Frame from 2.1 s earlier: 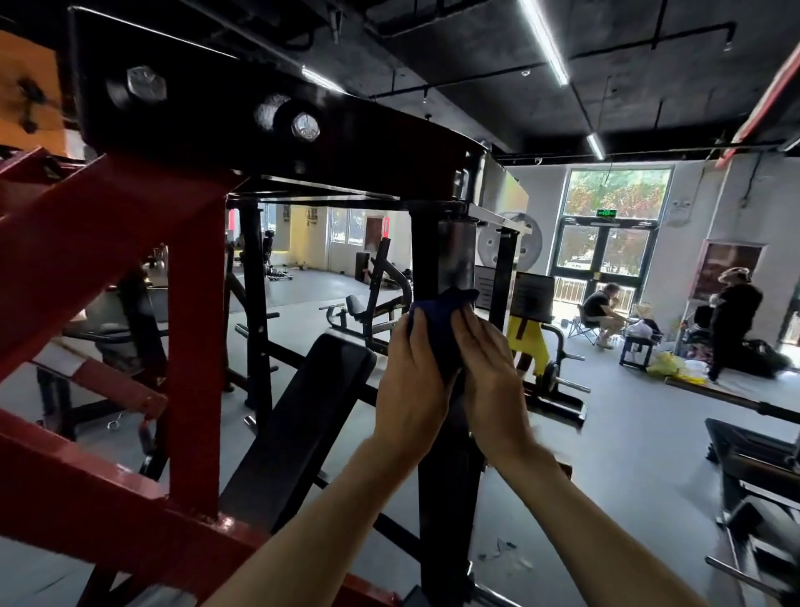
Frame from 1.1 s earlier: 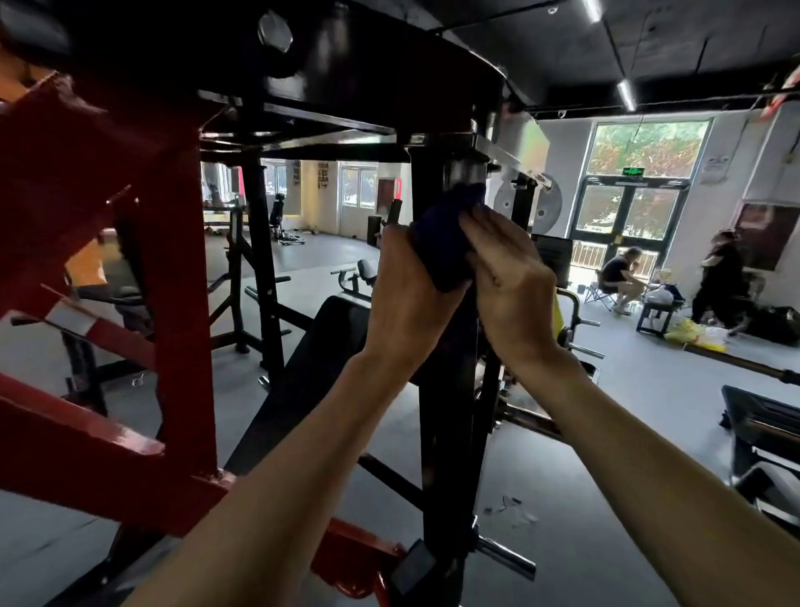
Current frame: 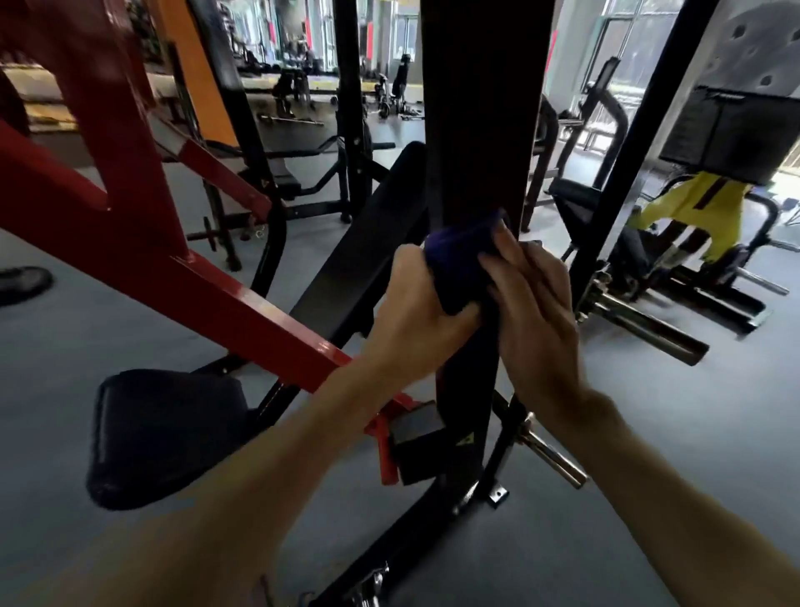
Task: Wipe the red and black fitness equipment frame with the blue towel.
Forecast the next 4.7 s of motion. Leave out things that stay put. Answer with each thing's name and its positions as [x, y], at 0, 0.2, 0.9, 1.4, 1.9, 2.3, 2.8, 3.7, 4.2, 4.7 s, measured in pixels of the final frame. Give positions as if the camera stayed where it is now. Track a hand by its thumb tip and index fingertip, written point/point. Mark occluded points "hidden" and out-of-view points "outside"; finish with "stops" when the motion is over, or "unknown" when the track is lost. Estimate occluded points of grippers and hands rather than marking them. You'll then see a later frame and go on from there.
blue towel: [460, 260] [453, 199] [465, 315] [456, 400] [452, 374] [452, 393] [434, 408] [454, 447] [470, 455] [458, 477]
left hand: [477, 298]/[449, 257] [476, 245]/[445, 218] [479, 332]/[447, 299] [464, 418]/[446, 390] [468, 389]/[442, 363] [452, 423]/[441, 404] [430, 421]/[427, 410] [438, 465]/[443, 446] [461, 473]/[466, 449] [445, 503]/[449, 473]
right hand: [494, 280]/[476, 244] [498, 224]/[495, 196] [498, 314]/[482, 297] [463, 413]/[466, 412] [483, 377]/[464, 367] [462, 411]/[462, 392] [444, 424]/[438, 404] [457, 461]/[452, 441] [456, 471]/[462, 455] [475, 483]/[472, 472]

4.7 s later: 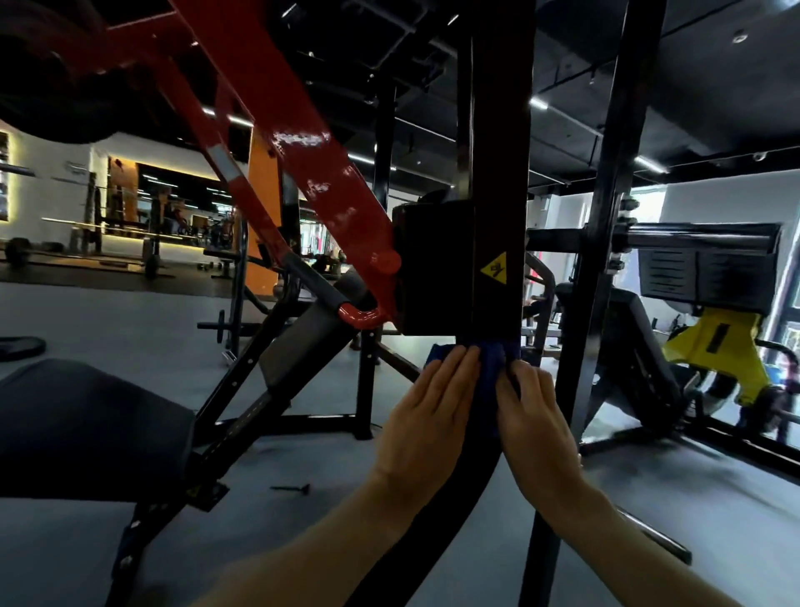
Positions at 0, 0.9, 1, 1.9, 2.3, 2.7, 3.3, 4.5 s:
blue towel: [485, 373] [478, 363] [475, 369] [448, 471] outside [403, 521] outside outside
left hand: [466, 411]/[472, 363] [471, 377]/[464, 357] [475, 378]/[467, 356] [452, 487]/[429, 455] outside [416, 531]/[399, 503] outside outside
right hand: [512, 394]/[505, 374] [485, 423]/[500, 365] [487, 392]/[500, 344] [468, 502]/[465, 481] outside [433, 536]/[426, 524] outside outside

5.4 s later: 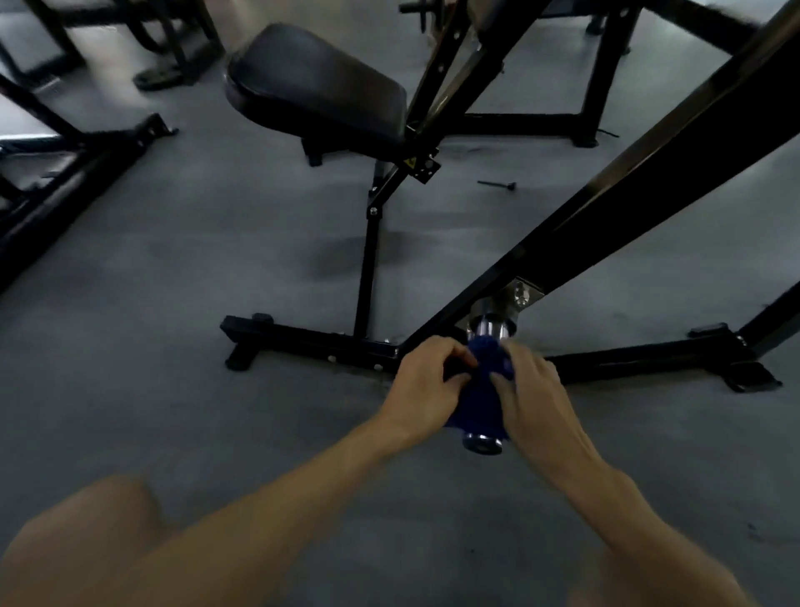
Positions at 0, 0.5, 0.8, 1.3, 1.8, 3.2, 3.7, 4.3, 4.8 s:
blue towel: [482, 386] [385, 311] [386, 308] [393, 355] [329, 344] [233, 348] [320, 321] [366, 331] [371, 357]
left hand: [460, 374]/[469, 363] [382, 308]/[358, 289] [378, 300]/[358, 276] [379, 357]/[384, 346] [310, 346]/[315, 336] [219, 361]/[226, 360] [299, 331]/[308, 324] [345, 355]/[366, 332] [368, 361]/[382, 342]
right hand: [494, 378]/[488, 350] [391, 300]/[413, 287] [403, 295]/[413, 272] [406, 370]/[411, 355] [333, 369]/[342, 337] [244, 354]/[240, 345] [335, 341]/[331, 319] [372, 360]/[372, 332] [370, 367]/[381, 348]

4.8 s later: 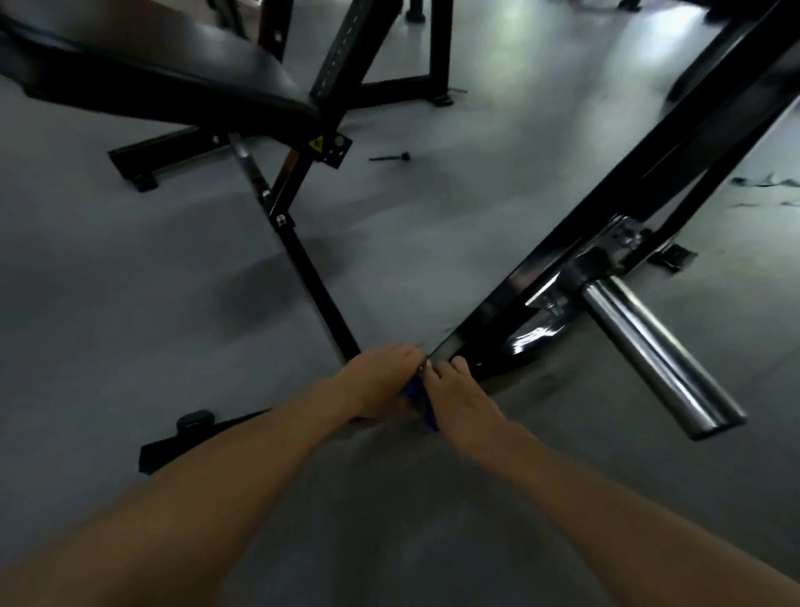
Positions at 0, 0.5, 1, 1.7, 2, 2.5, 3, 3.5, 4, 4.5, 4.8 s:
blue towel: [420, 393] [724, 258] outside outside outside outside [733, 273] [666, 244] [650, 246] [627, 265] [617, 278]
left hand: [420, 399]/[421, 368] [690, 231]/[701, 210] outside outside outside [771, 162]/[780, 153] [709, 261]/[698, 270] [671, 272]/[650, 268] [642, 269]/[636, 251] [608, 297]/[607, 280] [575, 340]/[573, 292]
right hand: [427, 406]/[427, 374] [763, 218]/[764, 193] outside outside outside outside [747, 243]/[748, 240] [695, 268]/[679, 259] [658, 257]/[643, 233] [621, 275]/[607, 262] [627, 279]/[605, 266]

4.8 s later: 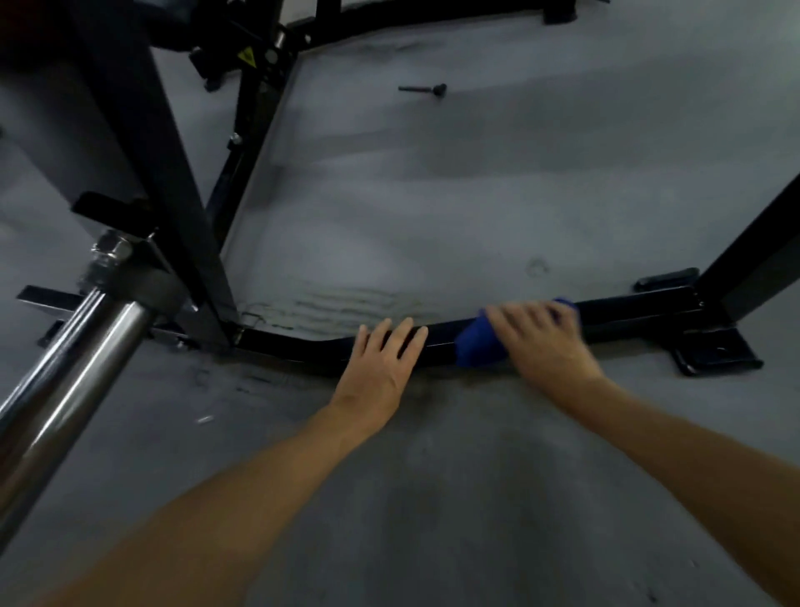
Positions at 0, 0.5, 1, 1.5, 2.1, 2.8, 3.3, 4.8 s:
blue towel: [506, 334] [375, 351] [337, 354] [323, 353] [337, 356] [377, 344] [229, 303] outside
left hand: [386, 383]/[416, 323] [314, 408]/[322, 341] [320, 471]/[285, 401] [315, 477]/[283, 402] [316, 477]/[283, 402] [246, 395]/[256, 370] [136, 310]/[237, 256] unknown
right hand: [519, 342]/[503, 309] [373, 346]/[370, 322] [343, 357]/[340, 333] [330, 358]/[329, 329] [339, 354]/[331, 326] [358, 371]/[373, 321] [260, 263]/[220, 272] outside

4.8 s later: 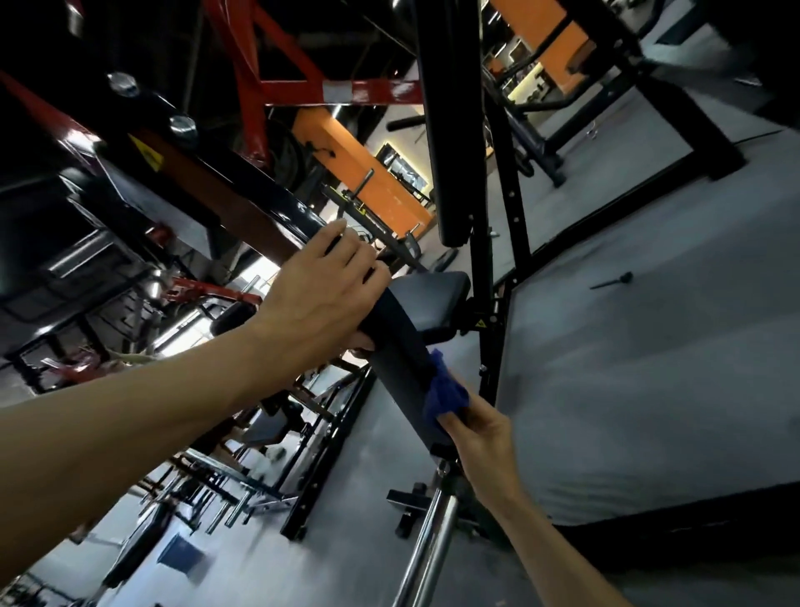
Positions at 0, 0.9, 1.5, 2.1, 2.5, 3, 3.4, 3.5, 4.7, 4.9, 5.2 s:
blue towel: [442, 392] [358, 295] [267, 227] [210, 179] [136, 115] [49, 75] outside outside [55, 61] [84, 72] [44, 50]
left hand: [376, 347]/[367, 259] [326, 286]/[336, 218] [250, 224]/[130, 79] [196, 205]/[90, 105] [158, 182]/[6, 51] [109, 138]/outside [94, 141]/outside [71, 132]/outside [66, 112]/outside [41, 89]/outside outside
right hand: [436, 411]/[439, 373] [347, 320]/[370, 286] [283, 257]/[304, 189] [212, 194]/[240, 158] [128, 125]/[174, 95] [47, 82]/[60, 15] outside outside [59, 68]/[71, 63] [71, 77]/[112, 68] [32, 59]/[56, 47]

